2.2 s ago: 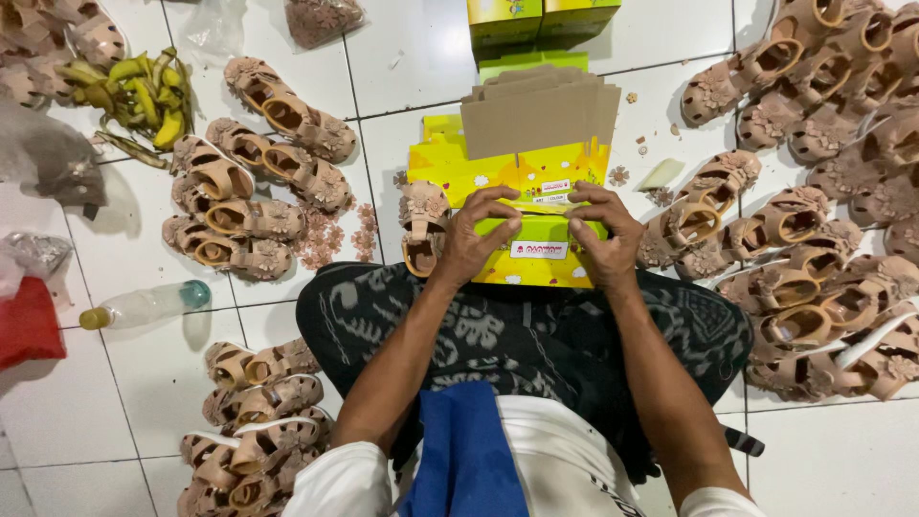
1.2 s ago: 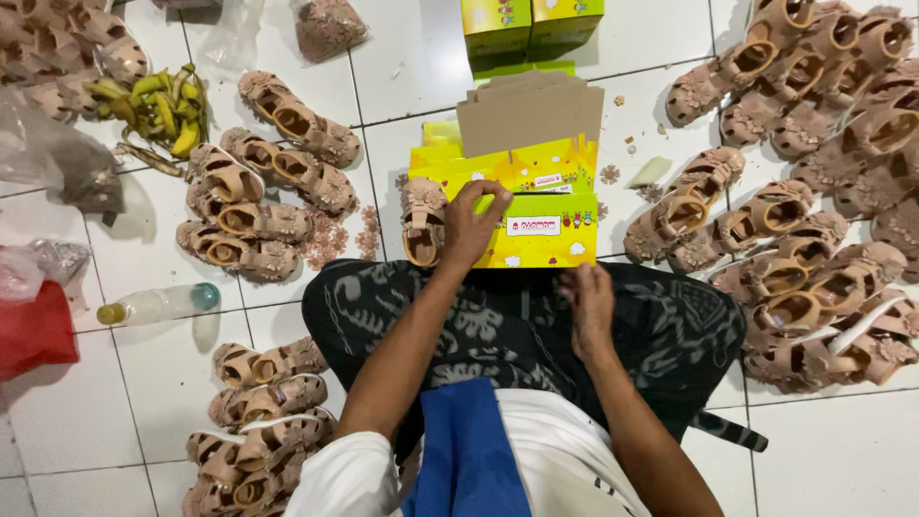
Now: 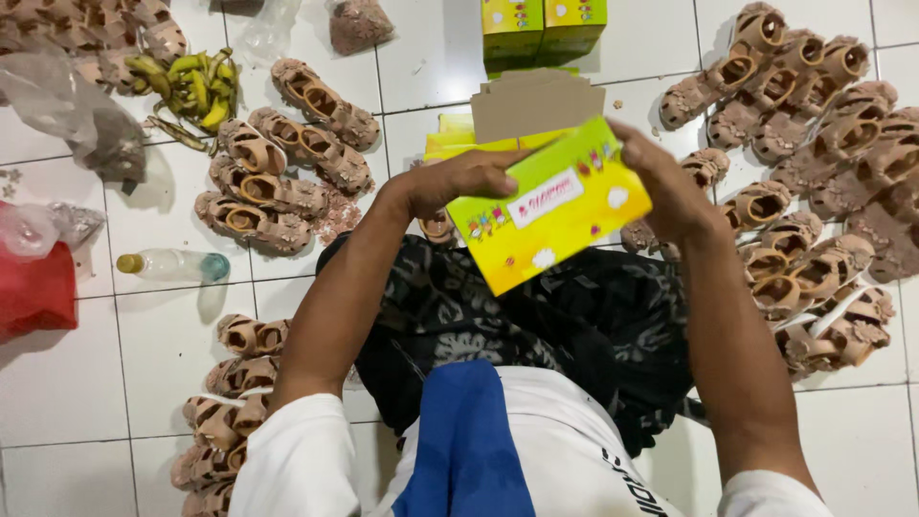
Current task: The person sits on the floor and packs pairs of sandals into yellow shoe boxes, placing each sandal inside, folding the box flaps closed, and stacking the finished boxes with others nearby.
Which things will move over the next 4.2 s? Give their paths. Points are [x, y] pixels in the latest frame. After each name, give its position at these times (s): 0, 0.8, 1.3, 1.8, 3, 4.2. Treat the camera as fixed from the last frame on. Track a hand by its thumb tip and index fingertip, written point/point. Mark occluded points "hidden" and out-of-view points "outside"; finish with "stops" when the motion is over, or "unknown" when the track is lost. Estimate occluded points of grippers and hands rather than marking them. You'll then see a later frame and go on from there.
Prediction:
yellow-green shoe box: [550, 205] [453, 52] [430, 10] outside [450, 22] [450, 22]
yellow-green shoe box: [481, 151] [481, 151] [481, 151] [481, 151] [481, 151] [563, 108]
pink flower sandal: [435, 224] [435, 224] [435, 224] [435, 224] [362, 170] [370, 191]
left hand: [513, 181]/[540, 145] [435, 84]/[466, 91] [412, 44]/[440, 51] [437, 27]/[424, 25] [372, 185]/[354, 153] [511, 226]/[527, 222]
right hand: [632, 135]/[605, 117] [523, 182]/[537, 150] [519, 233]/[531, 201] [518, 240]/[531, 206] [561, 252]/[546, 202] [599, 209]/[592, 210]

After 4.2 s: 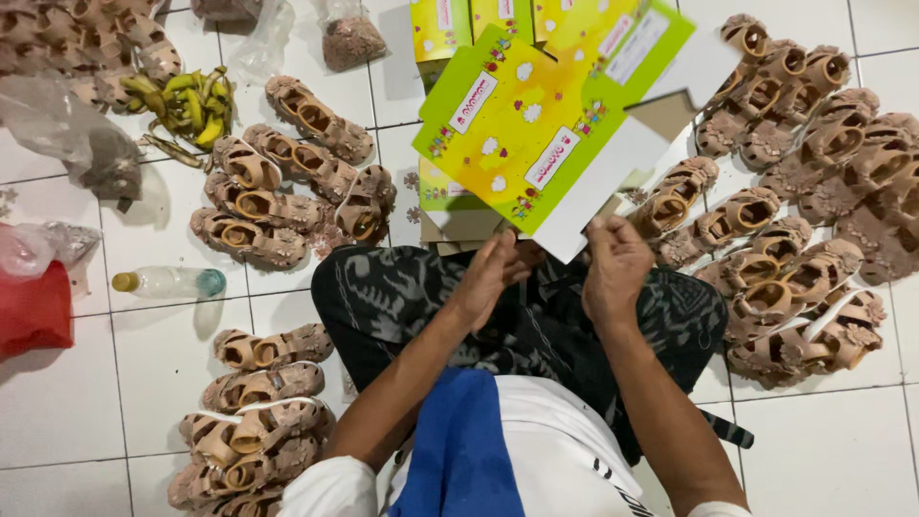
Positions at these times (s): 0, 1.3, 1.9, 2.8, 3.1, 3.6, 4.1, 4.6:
yellow-green shoe box: [553, 122] [534, 199] [525, 176] [532, 191] stops
left hand: [506, 237]/[522, 232] [528, 183]/[500, 121] [490, 186]/[476, 152] [518, 195]/[490, 136] [516, 197]/[481, 141] [520, 197]/[480, 148] [523, 189]/[488, 142] [518, 204]/[481, 156]
right hand: [592, 218]/[585, 220] [554, 203]/[555, 180] [567, 142]/[553, 131] [555, 190]/[530, 170] [622, 177]/[626, 126] [541, 195]/[594, 161] [558, 211]/[583, 163] [550, 199]/[577, 181]

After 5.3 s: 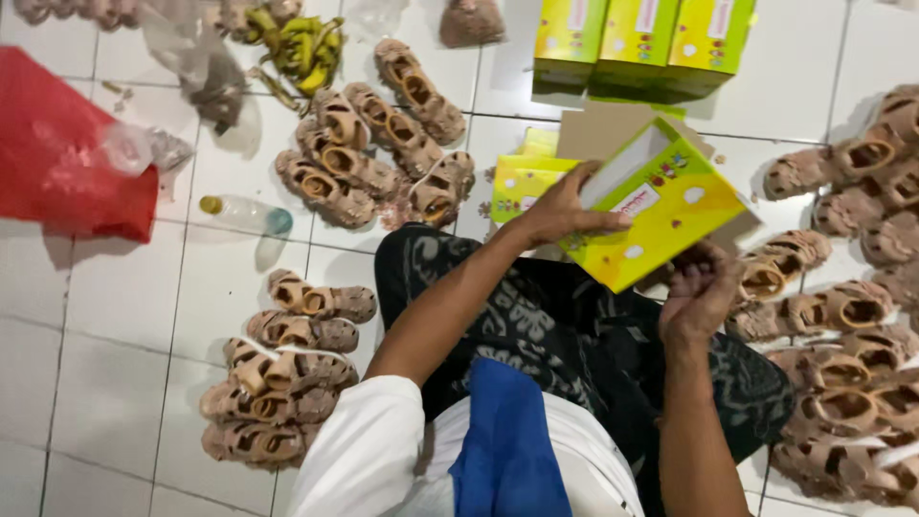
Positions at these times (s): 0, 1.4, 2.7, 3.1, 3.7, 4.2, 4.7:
yellow-green shoe box: [658, 204] [640, 189] stops
pink flower sandal: [441, 188] [451, 180] [477, 157] [526, 197] [547, 219] [576, 244] [593, 274]
pink flower sandal: [337, 118] [337, 118] [337, 118] [337, 118] [340, 114] [495, 229] [541, 243]
left hand: [627, 229]/[608, 168] [453, 193]/[442, 165] [479, 167]/[478, 167] [528, 216]/[527, 201] [375, 121]/[360, 117] [480, 280]/[479, 265] [513, 230]/[546, 231]
right hand: [754, 252]/[706, 238] [655, 265]/[663, 251] [611, 285]/[613, 274] [564, 201]/[559, 191] [578, 234]/[579, 221] [618, 251]/[577, 238] [597, 272]/[588, 257]

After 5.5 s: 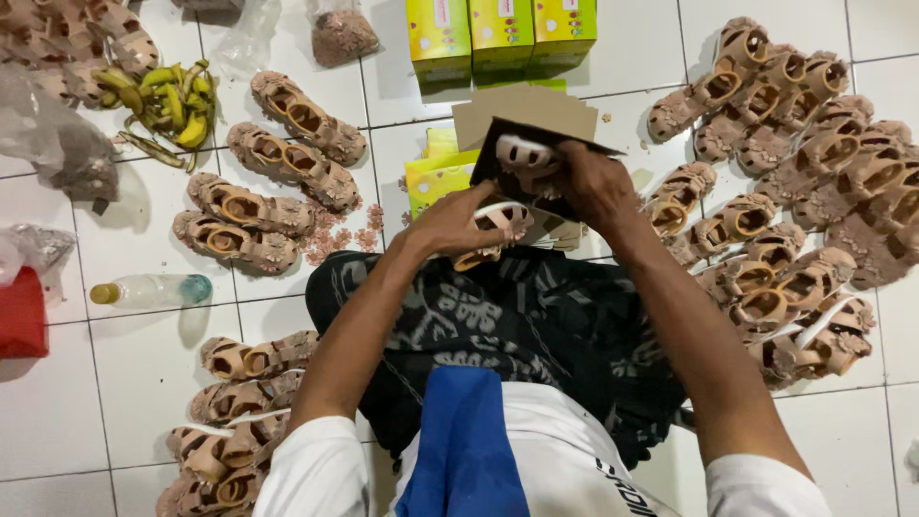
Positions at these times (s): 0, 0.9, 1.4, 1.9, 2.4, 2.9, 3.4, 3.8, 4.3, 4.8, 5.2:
yellow-green shoe box: [543, 169] [543, 169] [543, 169] [546, 171] [555, 181] [555, 182] [537, 206] [494, 335] [522, 219] [515, 224] [513, 226]
pink flower sandal: [528, 158] [538, 163] [513, 242] stops
pink flower sandal: [494, 230] [505, 231] [541, 284] [557, 168] [536, 187] [531, 187] [516, 204] stops
left hand: [507, 238]/[493, 184] [521, 237]/[514, 180] [535, 312]/[557, 234] [509, 187]/[475, 163] [514, 197]/[480, 167] [513, 198]/[480, 168] [504, 190]/[489, 183] [515, 285]/[518, 278] [494, 199]/[494, 179] [487, 208]/[490, 188] [485, 207]/[489, 188]
right hand: [560, 161]/[562, 142] [572, 173]/[576, 171] [571, 293]/[568, 281] [573, 214]/[583, 171] [548, 213]/[554, 181] [550, 214]/[549, 200] [652, 151]/[651, 151] [551, 310]/[536, 260] [578, 192]/[570, 180] [547, 207]/[552, 193] [570, 211]/[563, 185]

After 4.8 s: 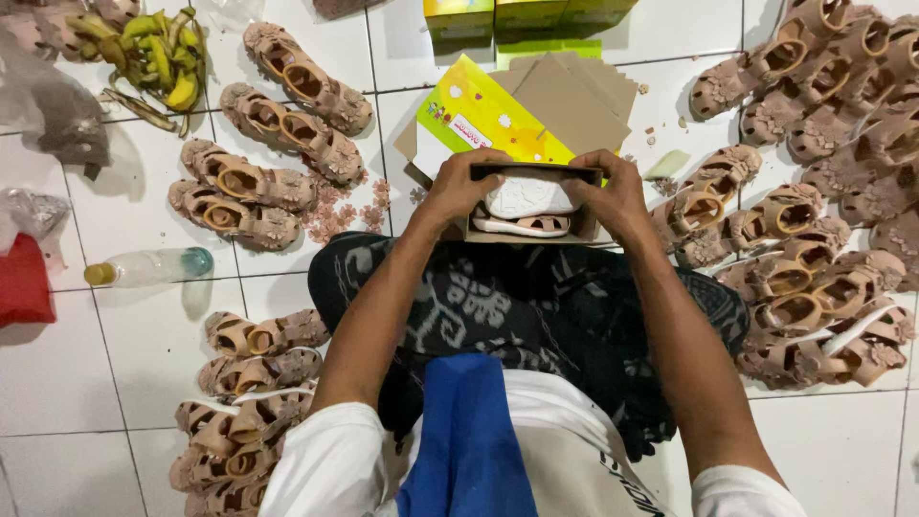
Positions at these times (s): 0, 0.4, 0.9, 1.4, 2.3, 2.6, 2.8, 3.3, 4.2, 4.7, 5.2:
left hand: [502, 183]/[506, 161] [499, 181]/[505, 161] [489, 206]/[503, 157] [493, 201]/[499, 155] [502, 148]/[507, 140] [493, 152]/[502, 150] [474, 141]/[495, 138] [515, 184]/[516, 162] [514, 156]/[513, 153] [516, 160]/[508, 154] [515, 156]/[506, 157]
right hand: [567, 185]/[574, 169] [592, 194]/[586, 163] [569, 201]/[570, 176] [571, 189]/[570, 177] [578, 197]/[589, 165] [567, 165]/[573, 141] [566, 169]/[571, 146] [573, 173]/[570, 165] [562, 160]/[564, 162] [566, 169]/[583, 161] [587, 215]/[597, 206]

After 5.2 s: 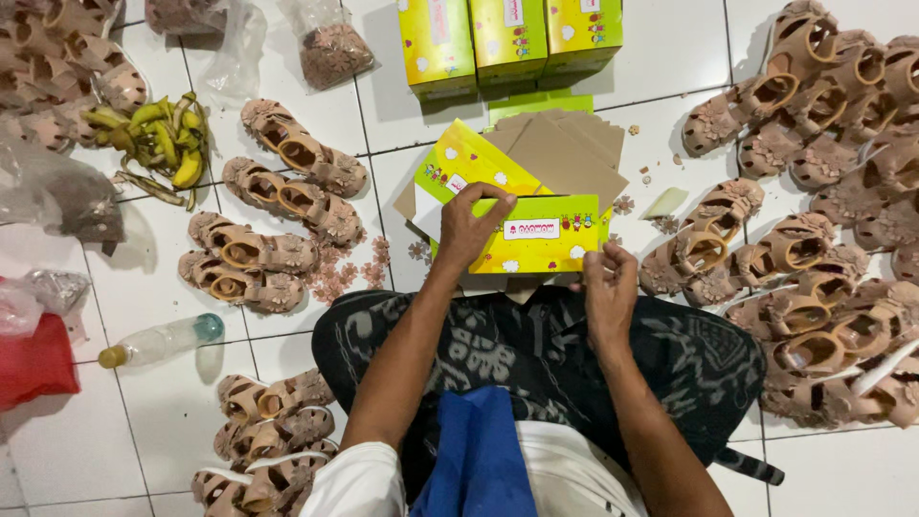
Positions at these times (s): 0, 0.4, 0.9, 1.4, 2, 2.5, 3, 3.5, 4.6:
yellow-green shoe box: [533, 236] [523, 260] [532, 191] [533, 315] [501, 148] [480, 47] [473, 20] [508, 223] [553, 249]
flat unfolded yellow shoe box: [471, 167] [471, 167] [471, 167] [471, 167] [471, 167] [493, 219] [430, 208] stops
left hand: [511, 202]/[503, 202] [521, 241]/[513, 211] [488, 169]/[494, 159] [510, 291]/[538, 241] [447, 185]/[468, 171] [471, 168]/[454, 154] [527, 92]/[441, 31] [408, 275]/[438, 183] [456, 134]/[457, 126]
right hand: [589, 254]/[600, 242] [586, 243]/[588, 231] [598, 191]/[559, 184] [592, 286]/[564, 225] [566, 191]/[550, 185] [569, 204]/[574, 201] [542, 249]/[554, 228] [587, 269]/[578, 184] [602, 284]/[597, 253]

